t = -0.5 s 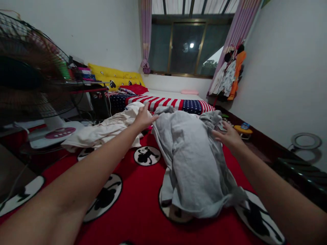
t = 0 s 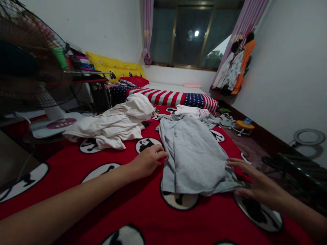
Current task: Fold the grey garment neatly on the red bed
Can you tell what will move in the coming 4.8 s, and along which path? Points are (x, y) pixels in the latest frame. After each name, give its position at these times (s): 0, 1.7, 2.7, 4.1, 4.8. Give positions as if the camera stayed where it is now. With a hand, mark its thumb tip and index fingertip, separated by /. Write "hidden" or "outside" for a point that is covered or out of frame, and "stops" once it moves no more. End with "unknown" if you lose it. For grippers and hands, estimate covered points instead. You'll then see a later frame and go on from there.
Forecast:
grey T-shirt: (194, 153) (189, 163) (188, 168) (189, 157) (187, 159)
left hand: (160, 162)/(170, 158) (149, 136)/(154, 134) (136, 144)/(141, 147) (150, 97)/(146, 96) (141, 152)/(141, 140)
right hand: (234, 189)/(226, 168) (228, 149)/(227, 139) (225, 141)/(224, 142) (232, 114)/(234, 114) (231, 183)/(227, 176)

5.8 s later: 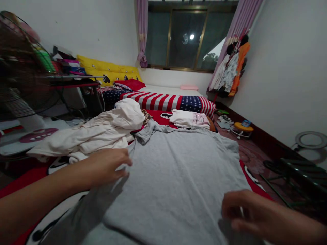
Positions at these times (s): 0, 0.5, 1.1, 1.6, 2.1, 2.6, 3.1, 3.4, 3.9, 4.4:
grey T-shirt: (179, 180) (179, 174) (181, 175) (178, 173) (162, 178) (157, 180) (169, 182) (189, 176) (192, 173) (189, 167)
left hand: (125, 172)/(132, 168) (169, 132)/(170, 130) (173, 134)/(172, 126) (165, 149)/(165, 138) (117, 174)/(123, 163) (83, 215)/(79, 215) (103, 205)/(116, 190) (156, 236)/(171, 209) (172, 148)/(170, 138) (173, 150)/(170, 139)
right hand: (232, 222)/(228, 218) (196, 138)/(195, 138) (204, 136)/(208, 133) (196, 142)/(197, 134) (165, 140)/(166, 137) (142, 127)/(143, 127) (165, 108)/(166, 105) (183, 118)/(185, 115) (184, 132)/(186, 130) (166, 135)/(166, 137)

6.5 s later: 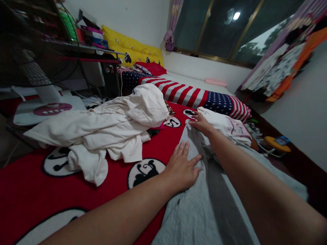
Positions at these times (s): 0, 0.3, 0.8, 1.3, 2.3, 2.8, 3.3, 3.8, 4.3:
grey T-shirt: (215, 187) (217, 191) (213, 203) (216, 219) outside hidden outside outside outside
left hand: (201, 169)/(201, 155) (201, 169)/(202, 155) (200, 169)/(201, 156) (200, 168)/(200, 155) outside outside (181, 235)/(172, 228) (175, 205)/(169, 202) (186, 206)/(183, 197)

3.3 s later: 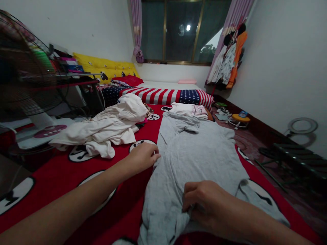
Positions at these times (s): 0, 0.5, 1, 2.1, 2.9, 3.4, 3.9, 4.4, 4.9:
grey T-shirt: (197, 163) (196, 171) (193, 159) (202, 158) (191, 171) (189, 159) (183, 156) (180, 154) (183, 152)
left hand: (162, 159)/(159, 161) (160, 155)/(157, 156) (165, 152)/(164, 150) (194, 143)/(190, 134) (183, 136)/(184, 123) (188, 126)/(181, 118) (183, 117)/(182, 113) (175, 124)/(174, 118) (174, 126)/(178, 118)
right hand: (200, 219)/(186, 224) (182, 164)/(177, 165) (197, 170)/(191, 171) (227, 126)/(234, 127) (235, 174)/(237, 173) (245, 177)/(253, 186) (234, 180)/(239, 189) unknown

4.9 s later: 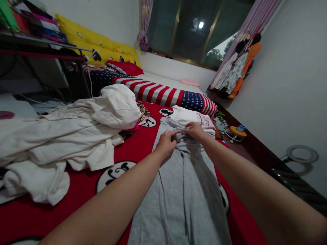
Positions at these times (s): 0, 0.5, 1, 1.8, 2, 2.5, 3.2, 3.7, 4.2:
grey T-shirt: (181, 180) (181, 181) (179, 184) (179, 219) (183, 237) outside (188, 191) (201, 221) (184, 218)
left hand: (174, 141)/(181, 131) (171, 138)/(173, 126) (181, 143)/(177, 135) (176, 156)/(175, 141) (156, 191)/(166, 180) outside (166, 158)/(162, 157) outside/(165, 228) (156, 165)/(158, 156)
right hand: (183, 130)/(185, 128) (187, 125)/(188, 120) (202, 136)/(203, 132) (233, 233)/(217, 217) outside outside (220, 186)/(217, 179) outside/(223, 216) (214, 185)/(212, 174)

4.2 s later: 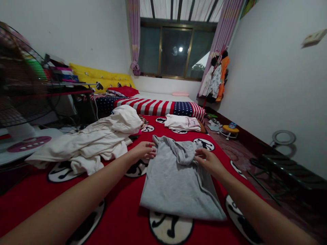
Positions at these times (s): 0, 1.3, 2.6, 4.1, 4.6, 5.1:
grey T-shirt: (179, 180) (177, 175) (176, 173) (180, 175) stops
left hand: (156, 150)/(157, 146) (160, 152)/(167, 140) (160, 143)/(160, 141) (167, 148)/(165, 138) (164, 146)/(164, 135) (162, 141)/(157, 133)
right hand: (195, 157)/(194, 152) (184, 149)/(182, 142) (171, 139)/(172, 139) (195, 149)/(199, 144) (196, 148)/(199, 142) (197, 146)/(200, 141)

